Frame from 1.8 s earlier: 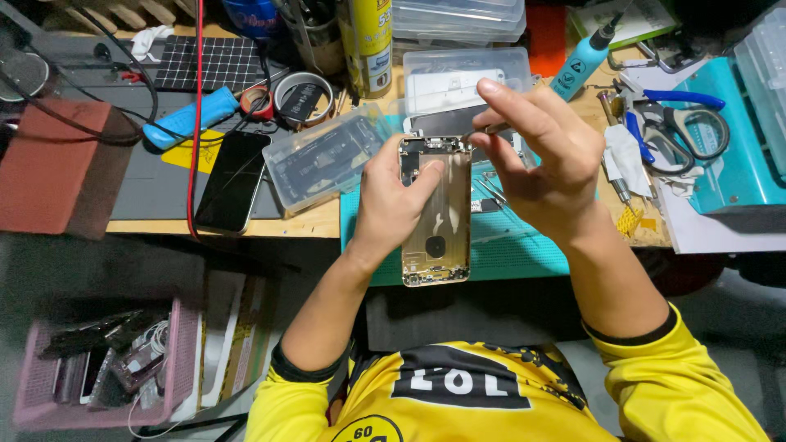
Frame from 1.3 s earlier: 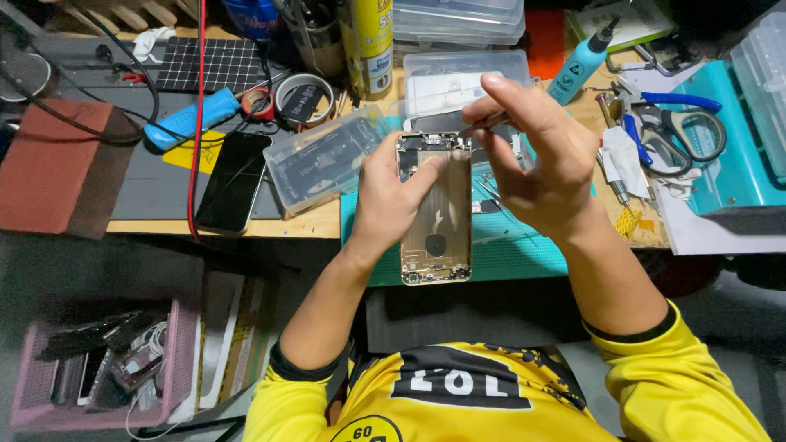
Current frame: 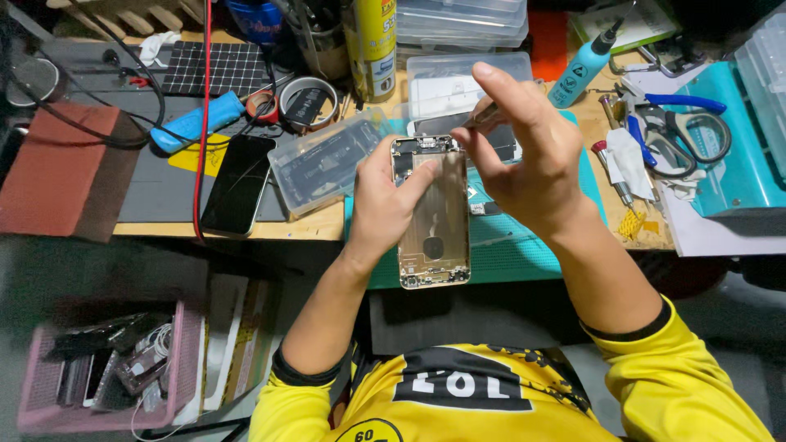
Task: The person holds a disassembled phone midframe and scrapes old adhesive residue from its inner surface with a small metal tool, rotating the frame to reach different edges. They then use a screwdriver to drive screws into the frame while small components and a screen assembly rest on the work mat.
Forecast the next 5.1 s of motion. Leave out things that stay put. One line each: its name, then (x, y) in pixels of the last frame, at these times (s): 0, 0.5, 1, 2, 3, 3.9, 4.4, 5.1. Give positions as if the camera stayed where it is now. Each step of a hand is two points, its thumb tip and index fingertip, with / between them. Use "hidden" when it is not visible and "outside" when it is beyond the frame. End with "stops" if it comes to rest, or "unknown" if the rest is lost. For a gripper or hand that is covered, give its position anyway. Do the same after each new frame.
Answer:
small metal precision screwdriver: (485, 114) (496, 119) (488, 115) (510, 120) stops
left hand: (433, 162)/(428, 151) (443, 164)/(439, 149) (433, 163)/(427, 149) (448, 161)/(445, 144) (445, 163)/(442, 146) stops
right hand: (458, 133)/(481, 68) (463, 133)/(495, 74) (455, 132)/(487, 69) (474, 129)/(513, 73) (474, 132)/(516, 74) stops

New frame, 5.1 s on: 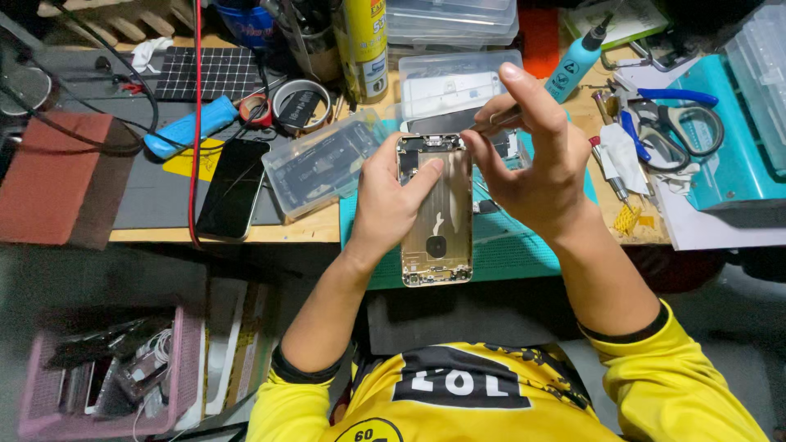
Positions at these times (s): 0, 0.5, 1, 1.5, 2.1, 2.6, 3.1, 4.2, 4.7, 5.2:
gold phone midframe: (436, 210) (436, 210) (437, 210) (434, 210) (367, 198) (402, 205) (421, 207) (433, 210) stops
small metal precision screwdriver: (504, 115) (503, 115) (505, 114) (500, 113) (473, 143) (514, 141) (510, 148) (498, 135) (500, 123) (496, 120)
left hand: (438, 162)/(432, 144) (439, 161)/(433, 145) (439, 162)/(433, 146) (438, 164)/(428, 146) (360, 154)/(355, 131) (401, 159)/(398, 146) (424, 160)/(416, 149) (435, 160)/(429, 148) (437, 158)/(431, 146) (432, 157)/(426, 142)
right hand: (464, 133)/(510, 70) (464, 133)/(509, 69) (463, 135)/(508, 72) (466, 134)/(519, 66) (463, 151)/(465, 142) (481, 152)/(501, 127) (485, 151)/(525, 118) (476, 140)/(495, 95) (477, 133)/(505, 83) (468, 129)/(495, 76)

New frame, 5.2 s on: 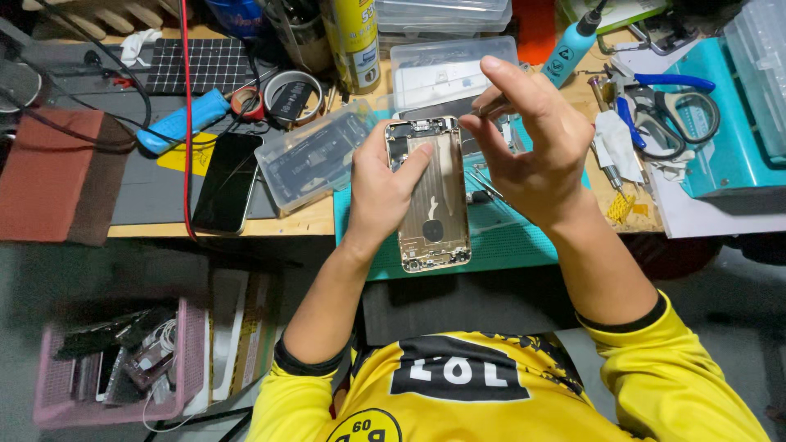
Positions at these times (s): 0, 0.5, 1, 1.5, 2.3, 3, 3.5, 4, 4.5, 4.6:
gold phone midframe: (430, 194) (432, 191) (434, 190) (433, 191) (432, 194) (402, 186) (377, 178) (432, 183) stops
small metal precision screwdriver: (493, 106) (506, 100) (506, 99) (503, 101) (504, 101) (508, 98) (463, 122) (511, 119) (502, 121) (501, 121)
left hand: (429, 145)/(423, 130) (431, 143)/(429, 127) (434, 141)/(430, 123) (432, 143)/(428, 125) (431, 145)/(427, 128) (399, 141)/(392, 130) (368, 133)/(361, 112) (435, 136)/(427, 118) stops
right hand: (464, 116)/(490, 60) (473, 112)/(510, 53) (471, 113)/(513, 53) (469, 114)/(512, 52) (470, 120)/(512, 60) (472, 117)/(497, 73) (460, 129)/(458, 123) (492, 124)/(531, 83) (482, 117)/(513, 79) (481, 117)/(512, 78)

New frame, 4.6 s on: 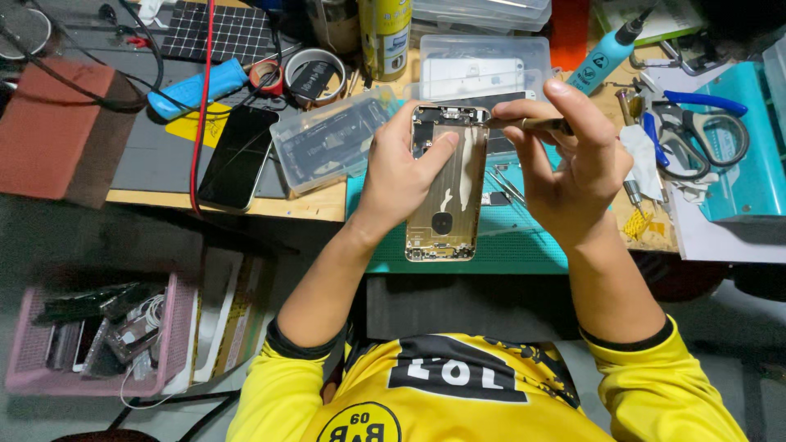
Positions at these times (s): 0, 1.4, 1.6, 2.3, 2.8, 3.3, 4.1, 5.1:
gold phone midframe: (446, 183) (446, 190) (447, 190) (447, 188) (447, 190) (446, 189) (446, 191) (421, 185)
small metal precision screwdriver: (536, 124) (524, 107) (525, 105) (531, 106) (532, 107) (531, 108) (528, 107) (555, 110)
left hand: (455, 135)/(449, 114) (456, 141)/(452, 120) (457, 141)/(452, 120) (457, 139)/(452, 119) (455, 140)/(450, 122) (455, 140)/(450, 122) (455, 142)/(450, 122) (425, 136)/(419, 121)
right hand: (512, 118)/(556, 80) (495, 118)/(533, 63) (494, 111)/(533, 56) (492, 115)/(544, 54) (491, 120)/(551, 62) (491, 119)/(548, 59) (488, 120)/(541, 64) (512, 124)/(555, 77)

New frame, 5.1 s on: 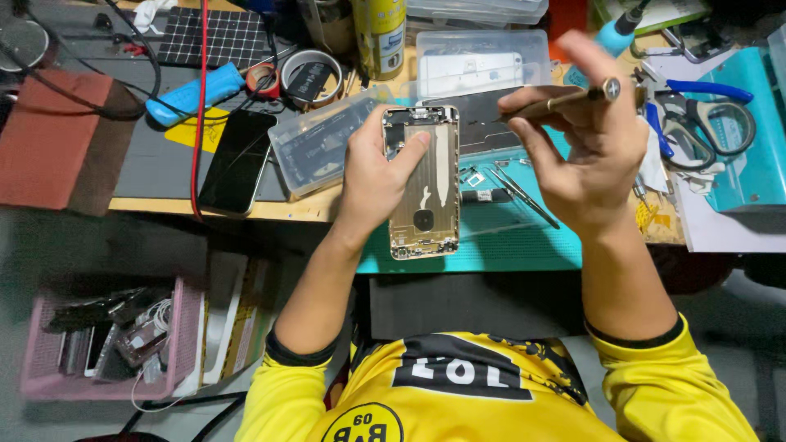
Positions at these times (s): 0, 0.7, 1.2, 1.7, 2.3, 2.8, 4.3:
gold phone midframe: (422, 183) (418, 187) (446, 197) stops
small metal precision screwdriver: (555, 103) (526, 117) (520, 128) (515, 128) (511, 113) (506, 104) (510, 103)
left hand: (425, 134)/(419, 119) (421, 138)/(414, 124) (454, 151)/(445, 128) (457, 154)/(452, 131) (457, 154)/(450, 134) (457, 157)/(455, 137) (459, 154)/(458, 130)
right hand: (512, 119)/(554, 70) (496, 128)/(508, 109) (493, 131)/(546, 91) (479, 132)/(527, 90) (489, 116)/(513, 62) (481, 122)/(507, 61) (475, 124)/(515, 57)

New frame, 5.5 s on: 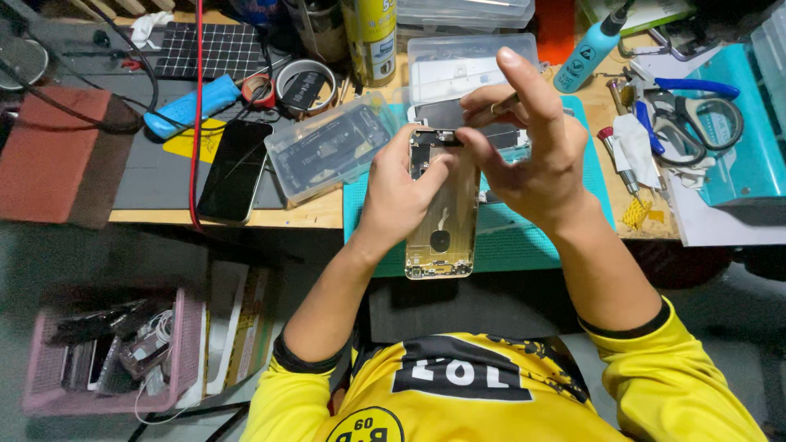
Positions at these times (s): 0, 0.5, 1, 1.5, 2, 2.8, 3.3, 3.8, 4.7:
gold phone midframe: (442, 204) (381, 197) (401, 198) (439, 204) (440, 206) (444, 208) (455, 212) (452, 211) (446, 204)
small metal precision screwdriver: (501, 106) (501, 114) (496, 119) (513, 136) (503, 138) (503, 138) (486, 139) (486, 124) (481, 112)
left hand: (448, 158)/(443, 139) (379, 151)/(373, 134) (402, 150)/(396, 132) (446, 158)/(440, 139) (448, 160)/(441, 142) (446, 170)/(434, 146) (457, 168)/(454, 148) (458, 165)/(453, 145) (446, 159)/(443, 140)
right hand: (466, 125)/(505, 57) (492, 130)/(491, 113) (487, 133)/(487, 120) (482, 141)/(533, 94) (478, 140)/(514, 97) (467, 142)/(510, 97) (468, 151)/(482, 100) (472, 130)/(475, 81) (463, 132)/(481, 73)

